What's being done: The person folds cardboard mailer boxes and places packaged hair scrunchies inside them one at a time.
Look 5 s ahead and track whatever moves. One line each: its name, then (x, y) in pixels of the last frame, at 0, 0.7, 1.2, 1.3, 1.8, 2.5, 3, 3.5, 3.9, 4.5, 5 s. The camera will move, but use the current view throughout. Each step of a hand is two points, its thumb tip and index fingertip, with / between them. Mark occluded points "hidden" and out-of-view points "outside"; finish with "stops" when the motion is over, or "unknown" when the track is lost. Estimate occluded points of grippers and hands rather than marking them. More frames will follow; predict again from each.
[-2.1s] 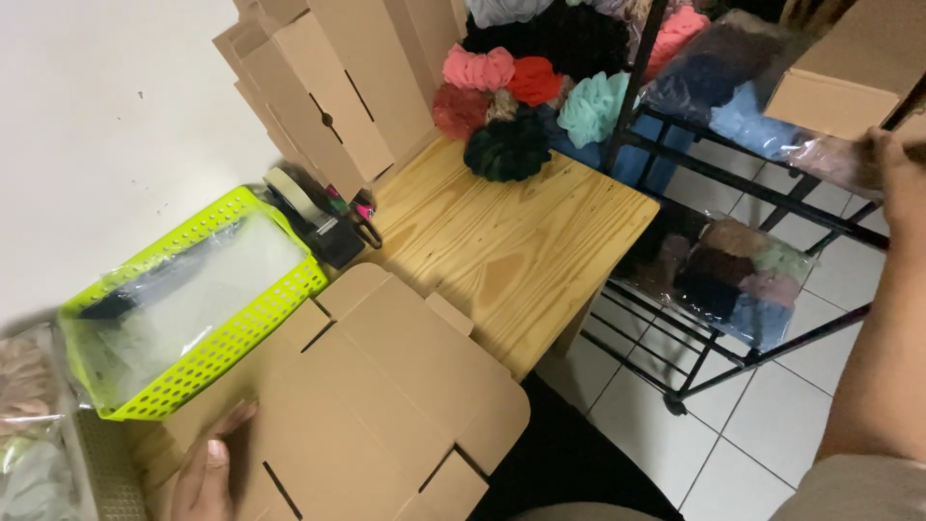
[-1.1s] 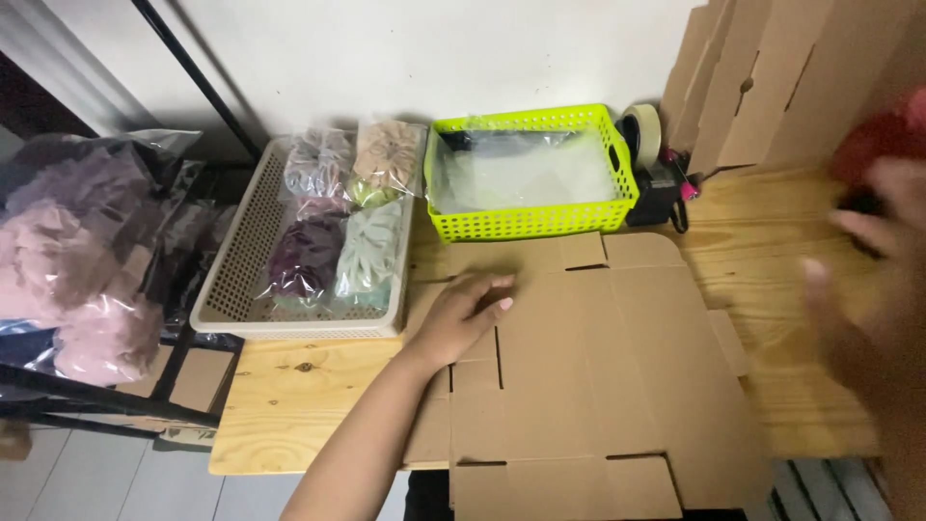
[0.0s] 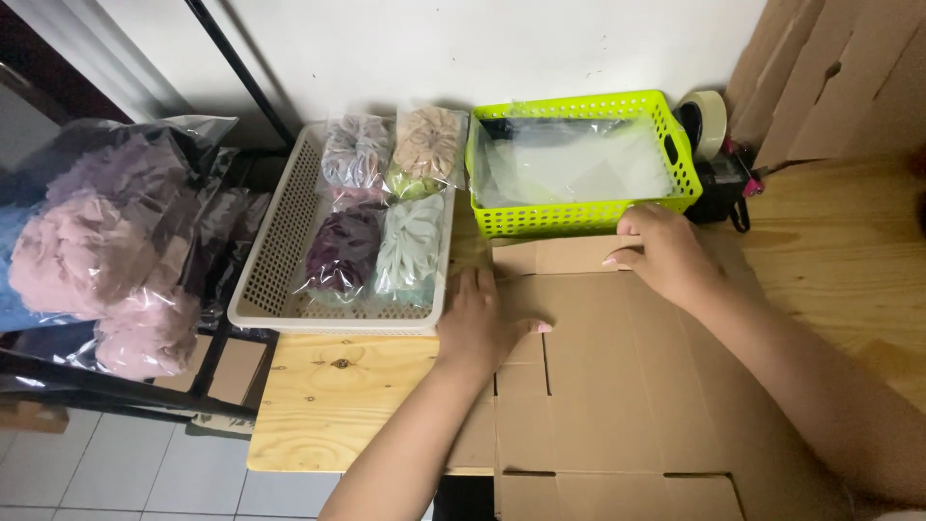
cardboard mailer box: (615, 369) (612, 374) (616, 360) (621, 358) (687, 304) (624, 329) (610, 336) stops
left hand: (544, 327)/(485, 272) (541, 295)/(530, 246) (488, 251)/(483, 230) (492, 242)/(488, 224) (573, 167)/(574, 149) (501, 388)/(472, 321) (539, 470)/(492, 321) (545, 436)/(503, 280) (536, 418)/(515, 285) (534, 412)/(528, 342) (536, 409)/(536, 407)
right hand: (612, 260)/(624, 237) (641, 249)/(638, 250) unknown

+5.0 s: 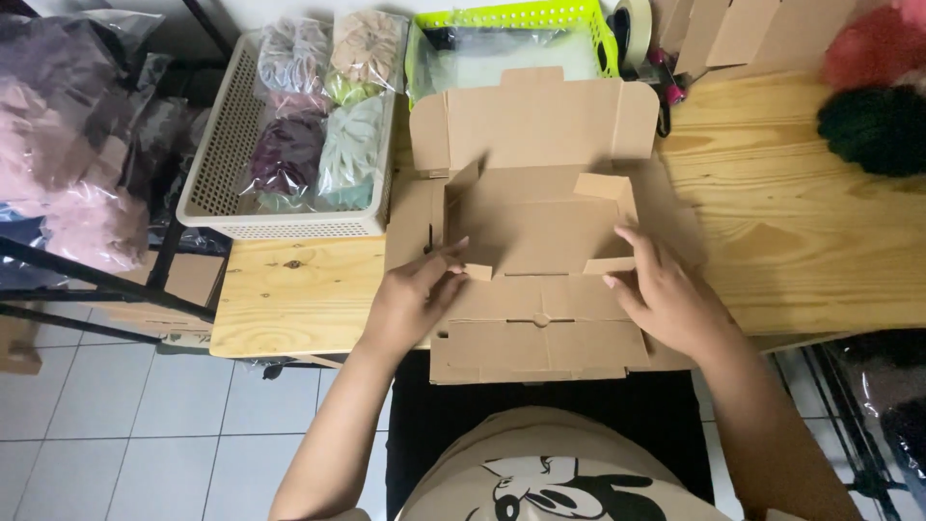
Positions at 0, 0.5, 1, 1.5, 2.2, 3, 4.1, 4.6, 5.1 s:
cardboard mailer box: (538, 232) (532, 231) (536, 233) (533, 231) (534, 230) (536, 201) (532, 190) (534, 190) (527, 197)
left hand: (463, 277)/(462, 273) (438, 300)/(466, 273) (434, 308)/(463, 272) (434, 311)/(462, 271) (436, 317)/(459, 277) (454, 252)/(436, 217) (490, 271)/(494, 251) (502, 277)/(500, 255) (364, 151)/(329, 137)
right hand: (615, 281)/(617, 231) (638, 318)/(622, 239) (614, 275)/(620, 251) (615, 276)/(623, 254) (624, 273)/(617, 250) (636, 251)/(623, 253) (549, 281)/(556, 250) (549, 275)/(561, 252) (594, 301)/(612, 248)

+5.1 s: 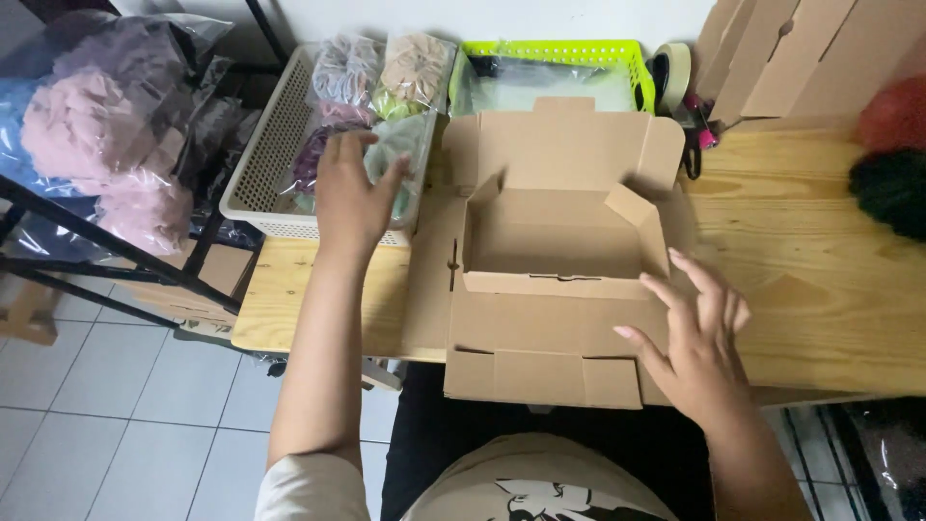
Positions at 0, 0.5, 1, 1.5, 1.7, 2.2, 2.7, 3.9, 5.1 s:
bagged pale mint scrunchie: (396, 151) (406, 125) (571, 223) (529, 243) (525, 246) (537, 249) (549, 252) (526, 236) (526, 236)
bagged dark purple scrunchie: (311, 159) (311, 159) (311, 159) (332, 141) (328, 138) (565, 210) (617, 207) (604, 242) (604, 242)
left hand: (412, 162)/(380, 146) (424, 165)/(378, 118) (510, 253)/(489, 151) (365, 180)/(297, 146) (348, 181)/(286, 135) (513, 274)/(551, 162) (540, 258)/(557, 231) (477, 200)/(443, 183) (468, 190)/(475, 199)
right hand: (620, 329)/(644, 279) (646, 350)/(663, 299) (603, 238)/(627, 192) (555, 231)/(585, 208) (560, 232)/(591, 219) (576, 212)/(584, 156) (655, 193)/(651, 170) (664, 179)/(707, 162) (665, 198)/(678, 198)

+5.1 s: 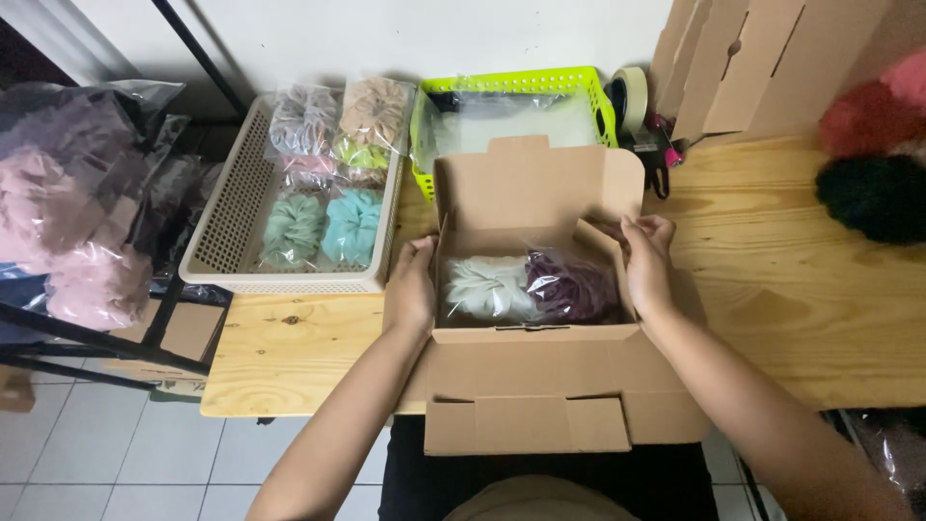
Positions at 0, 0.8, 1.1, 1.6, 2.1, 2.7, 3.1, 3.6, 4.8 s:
cardboard mailer box: (532, 260) (530, 259) (532, 267) (536, 268) (535, 277) (533, 288) (538, 290) (539, 294) (533, 288)
left hand: (429, 238)/(438, 243) (424, 237)/(434, 240) (422, 233)/(409, 229) (405, 228)/(441, 271) (427, 240)/(435, 280) (425, 228)/(454, 230) (423, 243)/(444, 246) (439, 267)/(428, 251) (503, 332)/(507, 290)
right hand: (632, 223)/(646, 222) (630, 220)/(609, 239) (663, 220)/(667, 223) (692, 230)/(655, 262) (650, 238)/(643, 253) (626, 239)/(597, 236) (643, 281)/(630, 264) (615, 268)/(598, 263) (573, 334)/(562, 281)

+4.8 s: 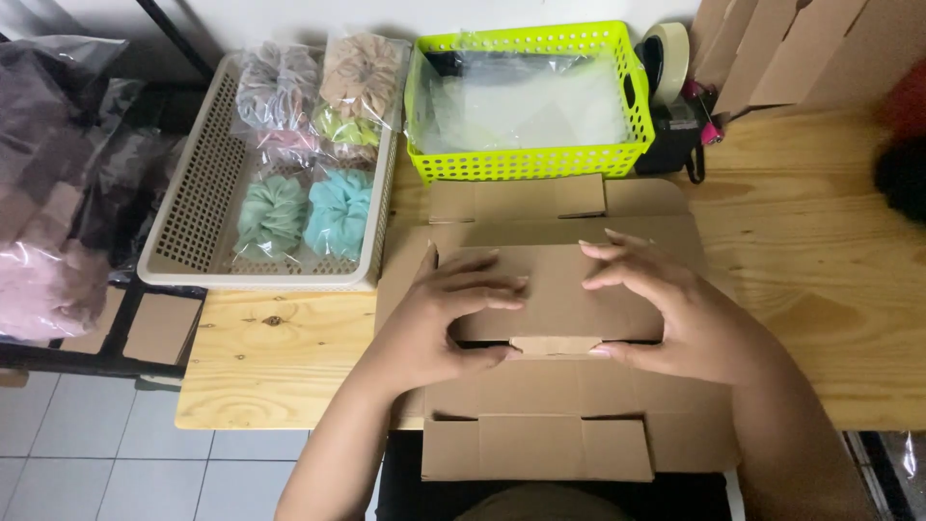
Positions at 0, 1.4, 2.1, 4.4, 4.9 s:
cardboard mailer box: (553, 301) (548, 299) (544, 298) outside outside
left hand: (516, 353)/(523, 306) (510, 351)/(529, 349) (549, 312)/(537, 243) unknown
right hand: (597, 353)/(588, 292) (593, 358)/(551, 316) (528, 372)/(535, 244) outside outside

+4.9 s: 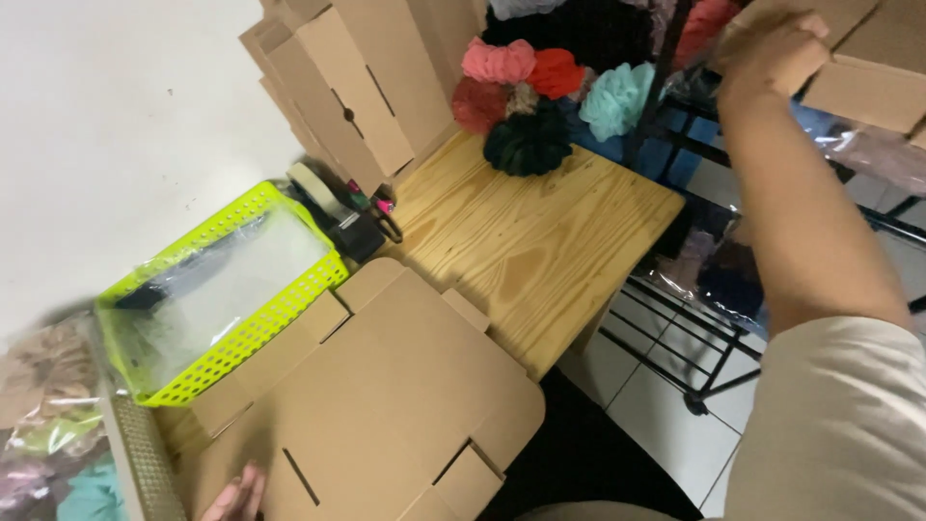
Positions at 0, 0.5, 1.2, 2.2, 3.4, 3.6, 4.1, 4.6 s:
cardboard mailer box: (376, 405) (376, 405) (376, 405) (376, 407) (383, 391) (370, 407) (361, 413) (372, 425)
right hand: (724, 55)/(805, 14) (548, 272)/(563, 240) (477, 380)/(484, 339) (440, 466)/(437, 418) (453, 326)/(445, 310) (427, 336)/(402, 307) (505, 380)/(402, 277) (489, 408)/(398, 305)

